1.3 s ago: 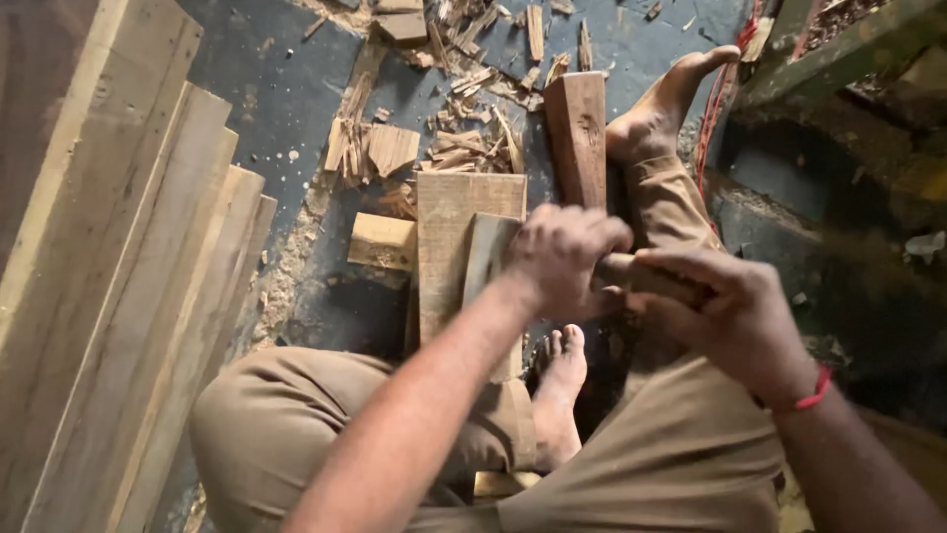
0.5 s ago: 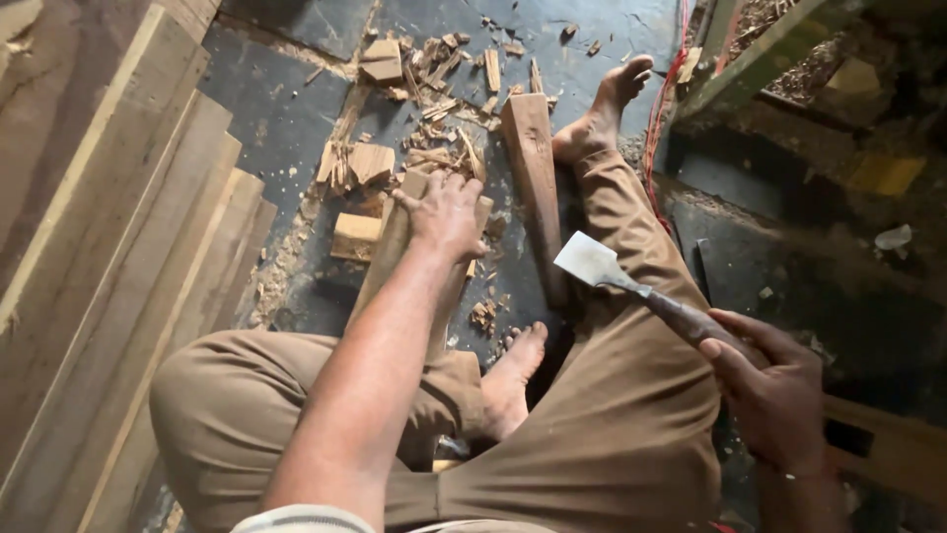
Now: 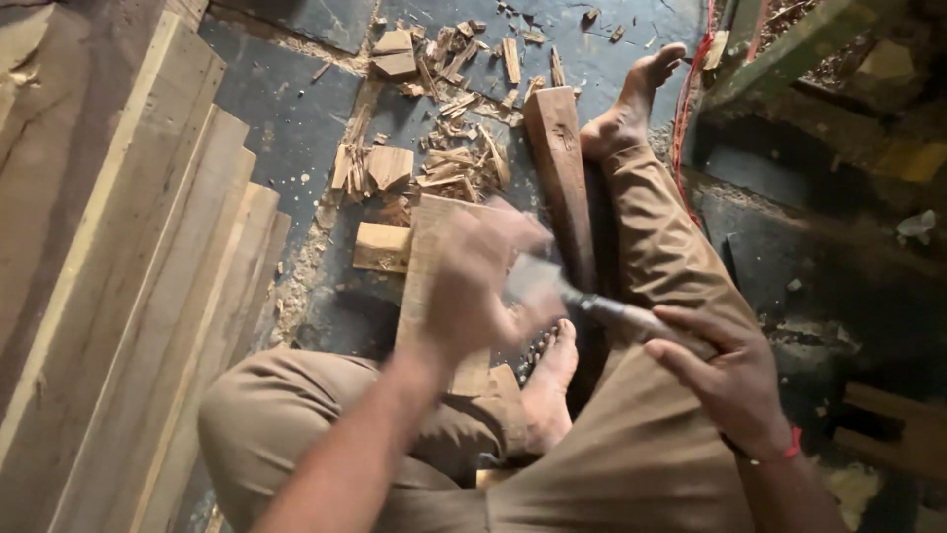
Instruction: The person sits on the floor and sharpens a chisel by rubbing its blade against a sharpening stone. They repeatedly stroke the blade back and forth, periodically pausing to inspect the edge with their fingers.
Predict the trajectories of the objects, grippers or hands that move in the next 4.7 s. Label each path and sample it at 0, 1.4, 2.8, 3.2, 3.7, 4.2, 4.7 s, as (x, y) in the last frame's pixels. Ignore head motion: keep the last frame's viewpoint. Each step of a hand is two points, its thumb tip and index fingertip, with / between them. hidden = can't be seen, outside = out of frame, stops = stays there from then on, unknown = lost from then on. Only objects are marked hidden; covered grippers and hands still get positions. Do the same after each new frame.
wide chisel with wooden handle: (604, 308) (563, 289) (572, 301) (577, 290) (552, 312) (544, 334) (562, 306)
left hand: (584, 289)/(562, 222) (580, 308)/(554, 290) (586, 309)/(563, 297) (601, 296)/(570, 288) (577, 310)/(559, 292) (580, 318)/(559, 295) (589, 314)/(561, 294)
right hand: (651, 347)/(656, 312) (594, 329)/(601, 288) (608, 355)/(615, 312) (605, 338)/(614, 288) (581, 357)/(584, 309) (575, 354)/(580, 308) (594, 347)/(593, 303)

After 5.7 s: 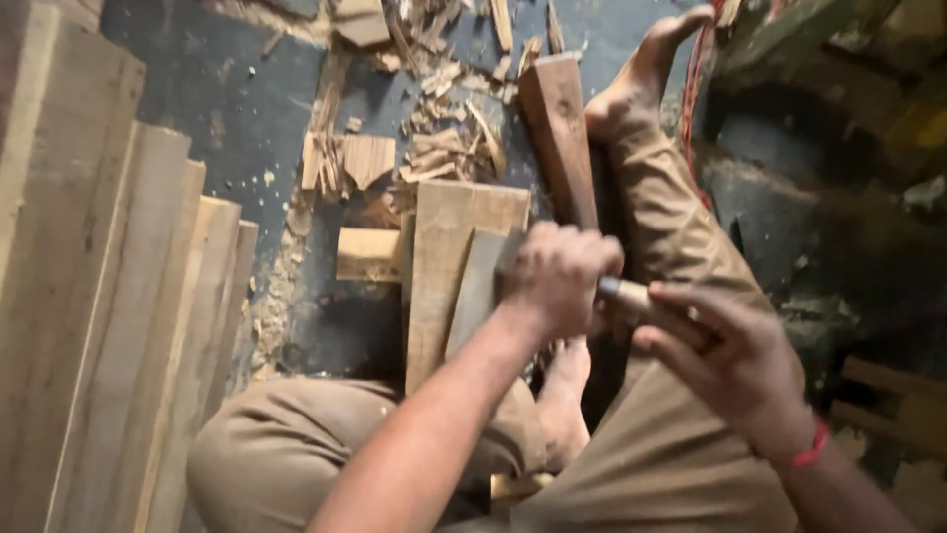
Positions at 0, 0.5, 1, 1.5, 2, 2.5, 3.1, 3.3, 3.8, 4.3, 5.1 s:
wide chisel with wooden handle: (610, 287) (588, 302) (573, 354) (576, 372) (596, 334) (590, 285) (579, 281) (570, 330) (577, 295) (596, 289) (584, 278)
left hand: (621, 309)/(606, 283) (611, 318)/(583, 297) (613, 352)/(577, 327) (604, 352)/(579, 334) (612, 336)/(597, 321) (606, 317)/(586, 292) (599, 304)/(581, 277) (598, 327)/(571, 309) (589, 301)/(576, 298) (598, 310)/(589, 296) (591, 275)/(581, 269)
right hand: (648, 352)/(655, 302) (632, 357)/(633, 306) (611, 395)/(616, 343) (617, 405)/(621, 350) (637, 381)/(641, 329) (636, 340)/(641, 290) (618, 342)/(620, 290) (611, 371)/(614, 320) (619, 355)/(625, 305) (646, 347)/(656, 305) (629, 325)/(628, 275)

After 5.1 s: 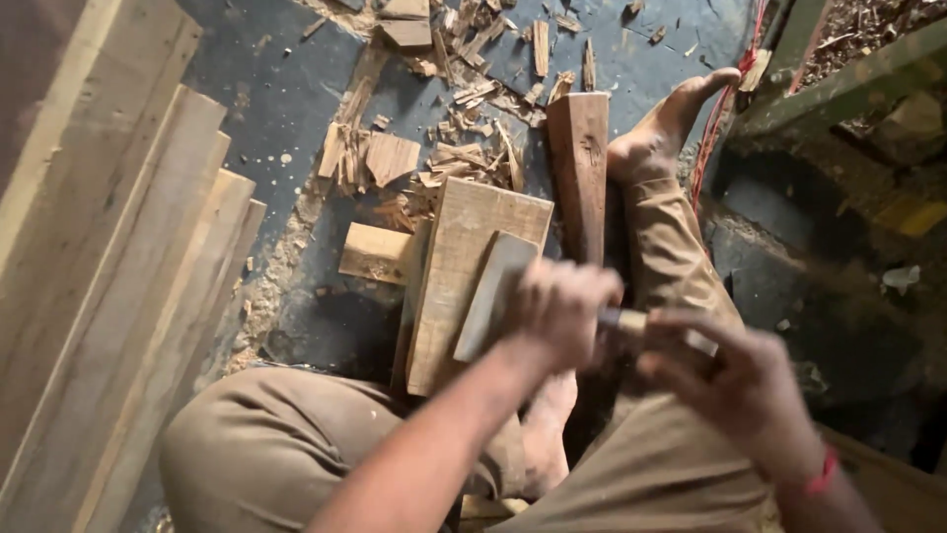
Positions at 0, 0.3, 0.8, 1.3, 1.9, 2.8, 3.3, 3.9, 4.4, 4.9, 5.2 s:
wide chisel with wooden handle: (610, 318) (589, 372) (599, 371) (603, 331) (617, 303) (603, 330) (697, 270) (646, 486) outside outside outside
left hand: (616, 316)/(607, 309) (621, 350)/(596, 336) (589, 353)/(598, 344) (616, 341)/(600, 329) (634, 323)/(620, 301) (621, 350)/(603, 321) (618, 239)/(609, 139) (555, 256)/(532, 259) outside outside outside
right hand: (651, 372)/(657, 323) (631, 414)/(639, 359) (640, 415)/(647, 362) (638, 382)/(644, 333) (648, 358)/(660, 314) (637, 388)/(643, 337) (753, 330)/(746, 305) outside/(620, 519) outside outside outside

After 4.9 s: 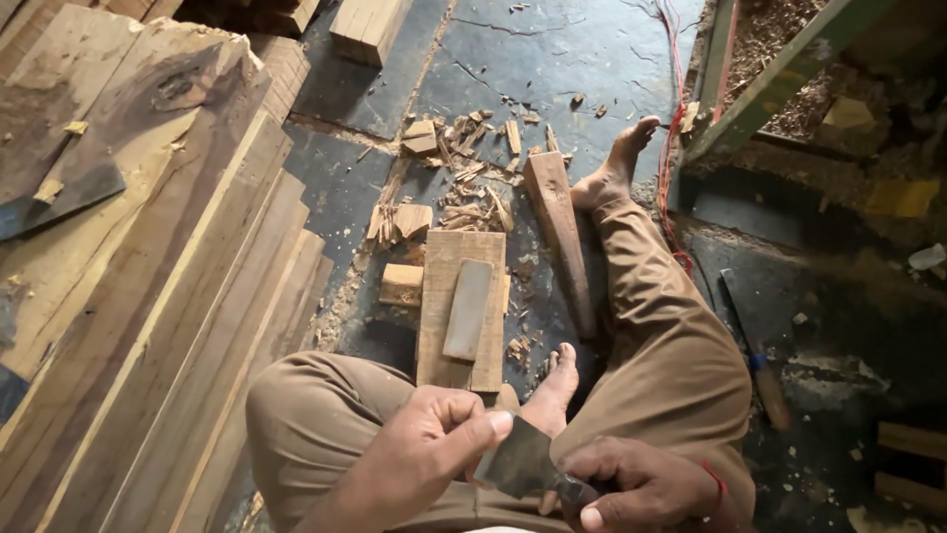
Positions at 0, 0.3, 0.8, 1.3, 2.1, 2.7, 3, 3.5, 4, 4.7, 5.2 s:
wide chisel with wooden handle: (559, 481) (554, 468) (545, 444) (537, 391) (506, 344) (545, 301) (537, 299) (529, 320) (540, 303) (559, 316) (548, 293)
left hand: (500, 423)/(475, 462) (494, 434)/(492, 440) (477, 433)/(476, 415) (462, 411)/(477, 371) (451, 359)/(463, 335) (503, 380)/(488, 306) (496, 392)/(467, 301) (495, 391)/(460, 302) (500, 383)/(472, 293) (513, 391)/(490, 303) (512, 381)/(475, 290)
right hand: (590, 516)/(557, 517) (576, 504)/(552, 503) (573, 455)/(531, 452) (532, 413)/(507, 363) (499, 364)/(480, 316) (501, 316)/(483, 277) (495, 321)/(485, 292) (489, 314)/(471, 279) (501, 311)/(490, 281) (513, 316)/(498, 283) (506, 306)/(500, 275)

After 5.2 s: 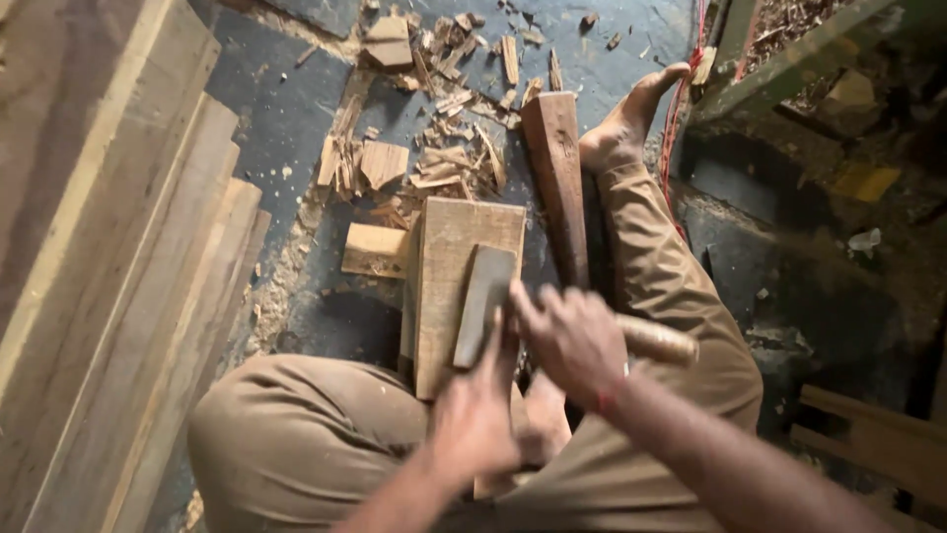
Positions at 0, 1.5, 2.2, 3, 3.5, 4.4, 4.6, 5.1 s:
wide chisel with wooden handle: (589, 324) (577, 317) (584, 319) (594, 331) (596, 299) (588, 314) (581, 333) (583, 346)
left hand: (542, 432)/(494, 306) (530, 415)/(479, 295) (535, 419)/(491, 303) (555, 426)/(496, 302) (555, 395)/(509, 300) (538, 397)/(480, 276) (540, 414)/(485, 290) (543, 422)/(493, 291)
right hand: (528, 327)/(521, 285) (532, 318)/(509, 273) (544, 332)/(514, 287) (547, 336)/(510, 296) (540, 305)/(513, 264) (540, 318)/(508, 274) (537, 325)/(509, 283) (532, 336)/(503, 290)

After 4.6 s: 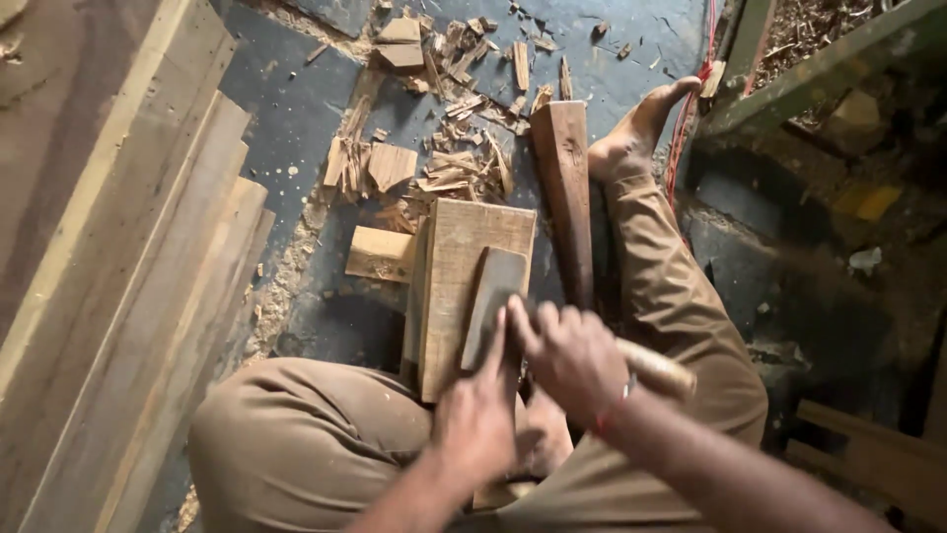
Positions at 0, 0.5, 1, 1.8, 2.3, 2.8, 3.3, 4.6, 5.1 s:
wide chisel with wooden handle: (589, 343) (591, 356) (595, 354) (568, 364) (569, 355) (568, 331) (570, 309) (573, 360) (580, 344)
left hand: (546, 423)/(495, 297) (549, 432)/(502, 299) (545, 425)/(506, 295) (517, 377)/(491, 273) (493, 336)/(490, 280) (488, 340)/(498, 279) (498, 385)/(486, 280) (517, 405)/(496, 280) (532, 400)/(500, 289)
right hand: (544, 334)/(518, 292) (539, 345)/(511, 298) (548, 347)/(524, 293) (521, 348)/(502, 306) (526, 344)/(508, 305) (528, 329)/(511, 291) (522, 319)/(503, 278) (526, 346)/(508, 302) (537, 341)/(517, 298)

